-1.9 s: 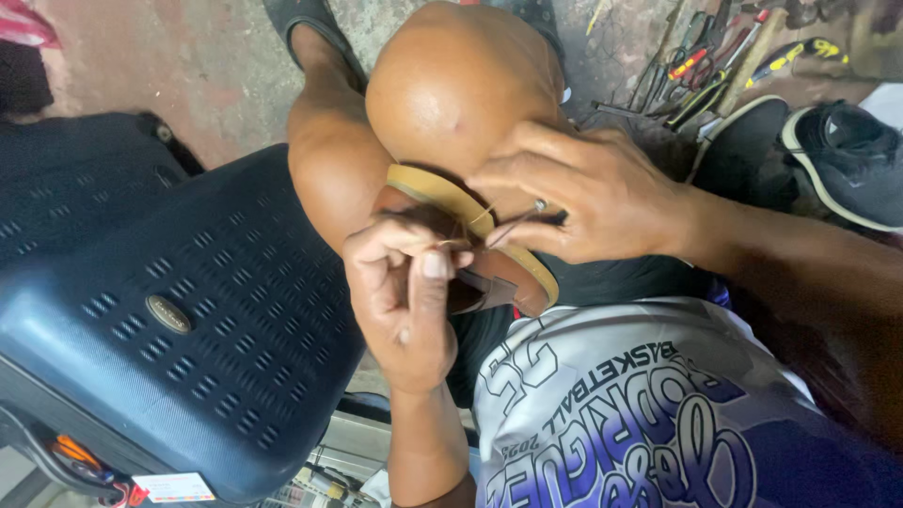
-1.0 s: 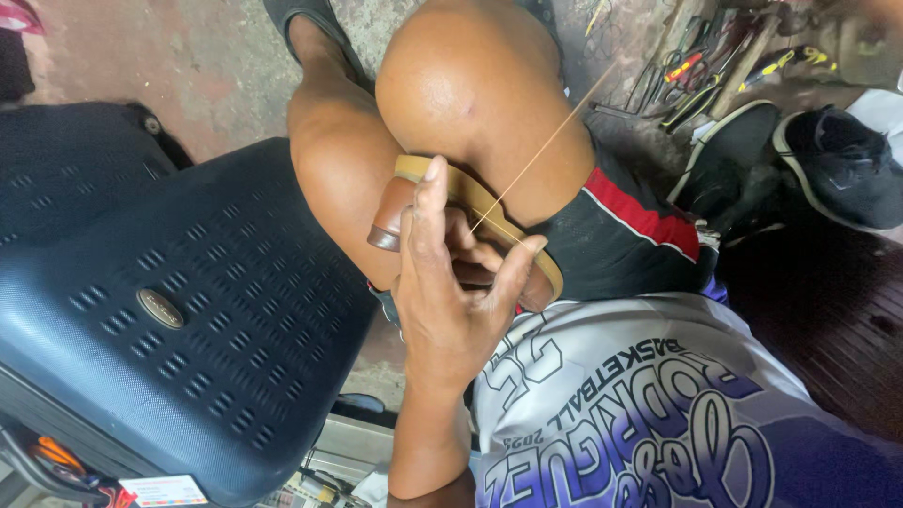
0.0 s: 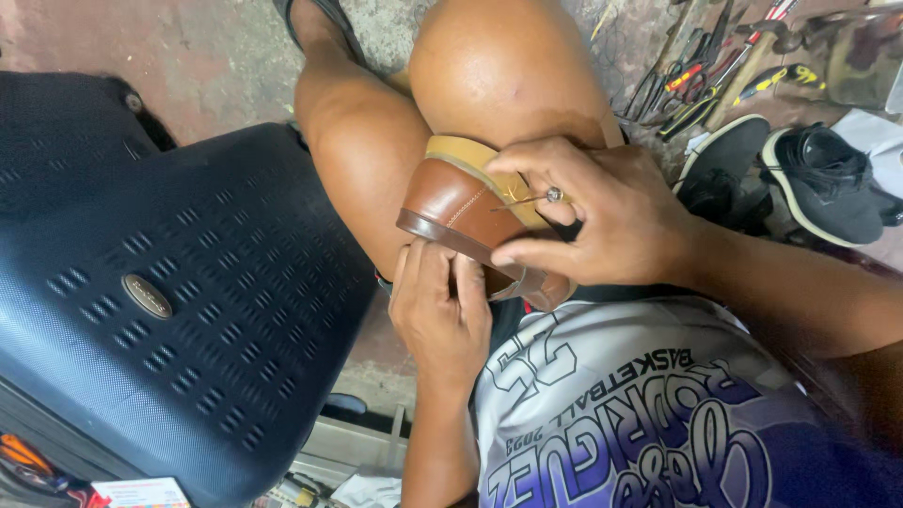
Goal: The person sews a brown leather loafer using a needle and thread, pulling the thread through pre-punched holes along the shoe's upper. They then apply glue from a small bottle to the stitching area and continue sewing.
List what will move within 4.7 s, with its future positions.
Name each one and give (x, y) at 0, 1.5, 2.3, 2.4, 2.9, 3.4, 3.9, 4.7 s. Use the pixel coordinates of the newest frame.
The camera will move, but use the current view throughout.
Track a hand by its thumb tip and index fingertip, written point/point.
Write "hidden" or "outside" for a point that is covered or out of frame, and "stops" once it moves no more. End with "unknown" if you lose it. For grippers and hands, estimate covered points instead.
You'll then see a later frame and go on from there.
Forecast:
brown leather loafer: (477, 223) (466, 231) (452, 230) (452, 230) (473, 231) (487, 225) (488, 232) (489, 237)
stitching awl with wooden handle: (545, 198) (478, 194) (523, 207) (510, 210) (506, 180) (598, 187) (540, 191) hidden
tan sewing thread: (509, 193) (493, 202) (519, 150) (522, 143) (540, 108) (501, 188) (508, 201) (511, 205)
left hand: (468, 246)/(464, 251) (440, 239)/(444, 246) (453, 229)/(440, 228) (458, 230)/(441, 238) (449, 235)/(438, 263) (478, 228)/(453, 200) (477, 225)/(459, 204) (478, 234)/(465, 221)
right hand: (506, 262)/(502, 162) (488, 259)/(461, 159) (478, 233)/(488, 236) (457, 229)/(481, 229) (453, 178)/(482, 177) (555, 183)/(521, 171) (556, 190)/(519, 179) (540, 204)/(516, 183)

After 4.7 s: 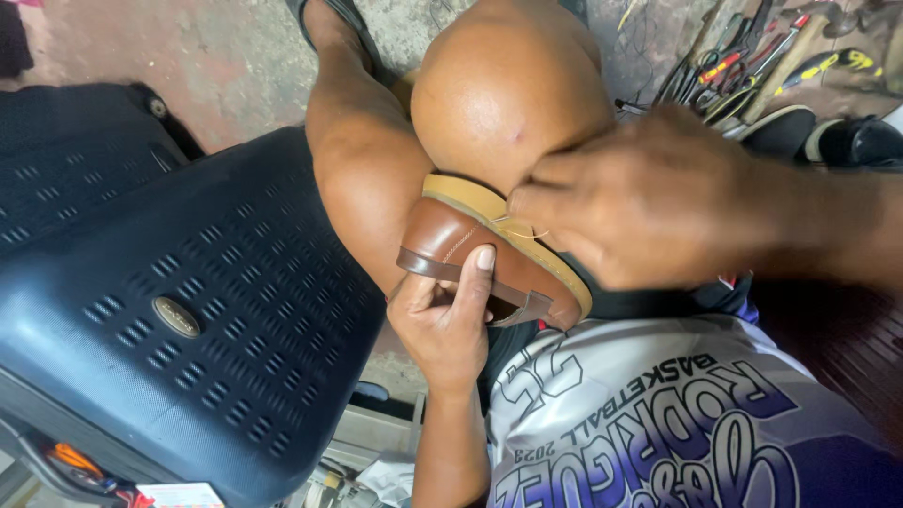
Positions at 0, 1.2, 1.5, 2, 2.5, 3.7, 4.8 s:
brown leather loafer: (497, 257) (489, 263) (505, 260) (536, 252) (511, 267) (528, 258) (555, 241)
stitching awl with wooden handle: hidden (516, 215) (599, 190) (643, 187) (615, 211) (589, 207) (707, 146)
tan sewing thread: (519, 230) (432, 289) (399, 299) (354, 356) (381, 334) (385, 339) (524, 240)
left hand: (485, 254)/(471, 239) (393, 315)/(405, 305) (329, 360)/(330, 360) (490, 296)/(480, 285) (453, 277)/(465, 257) (486, 263)/(493, 268) (485, 266)/(455, 232)
right hand: (550, 229)/(525, 207) (526, 222)/(551, 207) (564, 216)/(569, 202) (603, 187)/(612, 183) (574, 214)/(569, 207) (603, 215)/(621, 212) (665, 159)/(751, 158)

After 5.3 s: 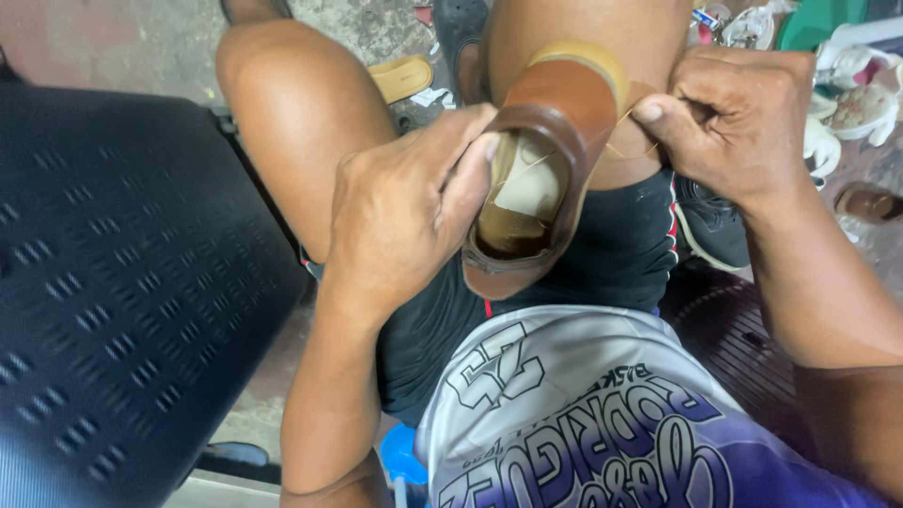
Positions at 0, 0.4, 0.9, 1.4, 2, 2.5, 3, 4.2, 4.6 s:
brown leather loafer: (547, 169) (552, 161) (551, 159) (550, 161) (557, 170) (558, 167) (555, 172) (583, 143) (616, 182)
stitching awl with wooden handle: (691, 110) (703, 116) (709, 119) (710, 123) (713, 128) (709, 124) (707, 127) hidden (698, 186)
tan sewing thread: (519, 169) (627, 131) (626, 134) (628, 139) (638, 138) (643, 140) (638, 143) (538, 176) (590, 255)
left hand: (494, 144)/(491, 110) (492, 141)/(488, 111) (480, 141)/(478, 109) (477, 124)/(479, 97) (479, 126)/(488, 105) (481, 125)/(494, 106) (479, 132)/(491, 113) (518, 150)/(514, 119) (491, 138)/(499, 110)
right hand: (642, 102)/(695, 124) (646, 111)/(704, 127) (644, 119)/(713, 127) (640, 127)/(712, 134) (636, 137)/(690, 140) (646, 150)/(681, 148) (651, 153)/(677, 147) (695, 182)/(691, 167) (655, 184)/(670, 166)

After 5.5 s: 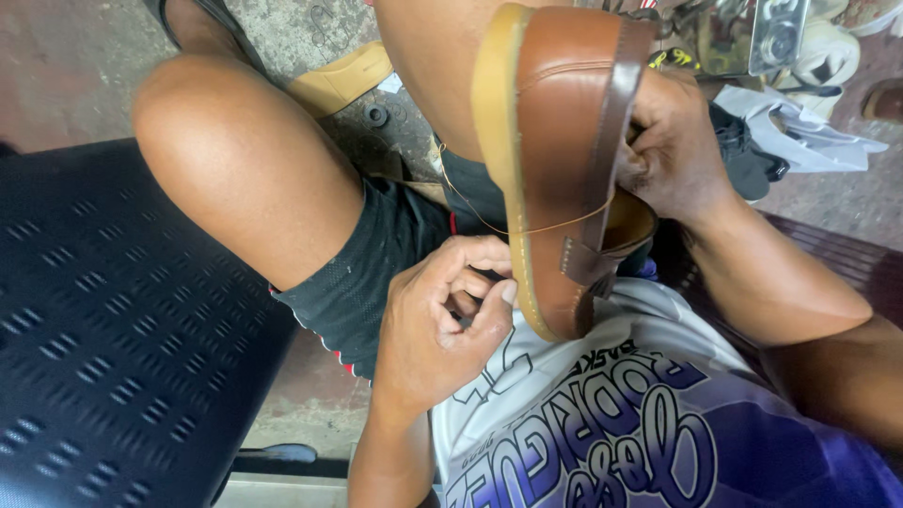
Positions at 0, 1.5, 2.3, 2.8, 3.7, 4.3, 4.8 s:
brown leather loafer: (567, 169) (537, 171) (531, 177) (524, 178) (533, 175) (525, 175) (533, 176)
stitching awl with wooden handle: hidden (623, 142) (616, 144) (606, 141) (608, 124) (609, 129) (615, 121)
tan sewing thread: (543, 227) (539, 250) (538, 253) (533, 254) (529, 233) (527, 242) (533, 234)
left hand: (506, 287)/(510, 260) (507, 282)/(502, 255) (503, 282)/(500, 256) (500, 277)/(506, 252) (514, 285)/(507, 247) stops
right hand: (586, 129)/(578, 106) (573, 141)/(589, 134) (579, 137)/(591, 134) (561, 148)/(593, 134) (572, 121)/(566, 106) (571, 129)/(587, 124) (581, 120)/(581, 117)

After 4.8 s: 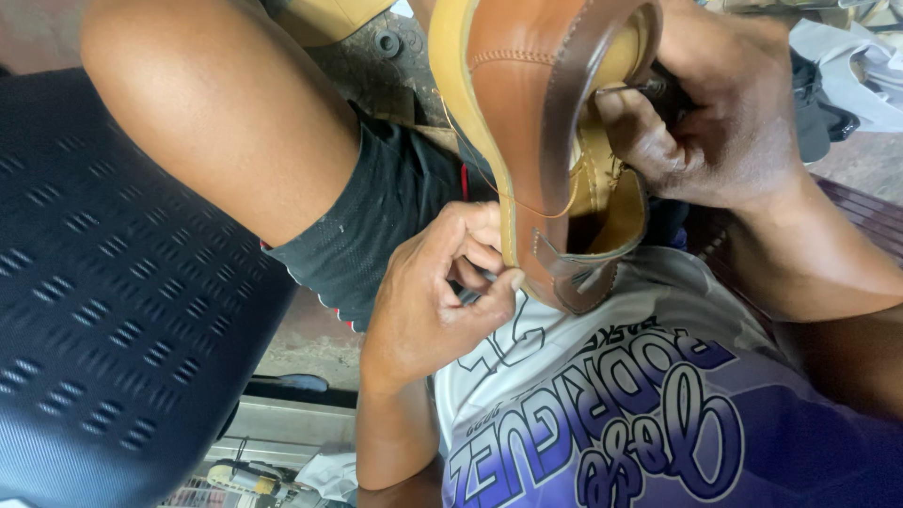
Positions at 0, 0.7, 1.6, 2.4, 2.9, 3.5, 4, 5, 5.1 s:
brown leather loafer: (547, 148) (542, 154) (482, 242) (481, 223) (553, 167) (565, 151) (579, 133) (536, 143) (525, 146)
stitching awl with wooden handle: (649, 87) hidden (612, 305) (598, 290) hidden hidden hidden (601, 56) (587, 54)
tan sewing thread: (543, 213) (548, 223) (531, 143) (536, 129) (538, 227) (584, 199) (615, 166) (560, 168) (552, 167)
left hand: (517, 277)/(510, 220) (541, 303)/(516, 223) (488, 336)/(489, 298) (472, 329)/(484, 278) (521, 323)/(515, 239) (566, 299)/(539, 243) (610, 277)/(576, 243) (575, 273)/(549, 251) (563, 276)/(545, 261)
right hand: (608, 85)/(609, 80) (612, 141)/(634, 91) (567, 303)/(582, 205) (567, 306)/(572, 195) (597, 109)/(583, 96) (589, 75)/(560, 58) (601, 59)/(569, 47) (570, 79)/(545, 24) (559, 75)/(538, 37)

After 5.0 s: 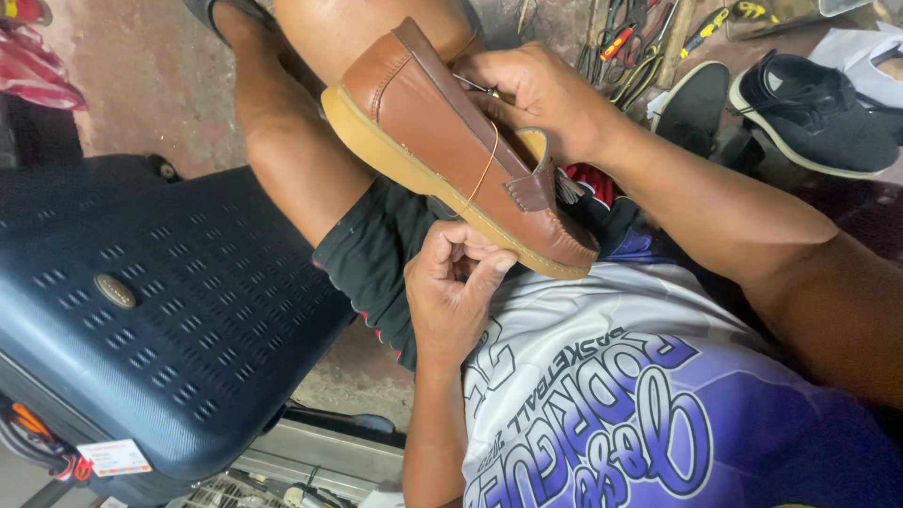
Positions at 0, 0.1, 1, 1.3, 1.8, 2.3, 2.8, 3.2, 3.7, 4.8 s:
brown leather loafer: (454, 155) (448, 158) (414, 195) (418, 198) (415, 192) (420, 194) (423, 196) (427, 196) (419, 189) (449, 158)
stitching awl with wooden handle: (487, 90) (482, 92) (433, 130) (435, 133) (433, 129) (442, 131) (445, 134) (451, 132) (461, 145) (526, 122)
tan sewing thread: (483, 172) (474, 172) (430, 201) (429, 206) (432, 202) (438, 205) (443, 209) (446, 209) (421, 212) (461, 205)
left hand: (509, 253)/(489, 238) (498, 255)/(485, 245) (442, 285)/(447, 261) (443, 289)/(451, 260) (440, 285)/(454, 259) (448, 278)/(457, 258) (452, 279)/(461, 257) (450, 285)/(459, 260) (449, 277)/(444, 243) (478, 255)/(442, 201)
right hand: (468, 109)/(442, 79) (461, 108)/(448, 88) (433, 141)/(429, 130) (430, 143)/(436, 132) (434, 138)/(432, 127) (436, 138)/(437, 126) (441, 139)/(442, 125) (451, 138)/(449, 125) (447, 144)/(442, 123) (503, 133)/(523, 118)

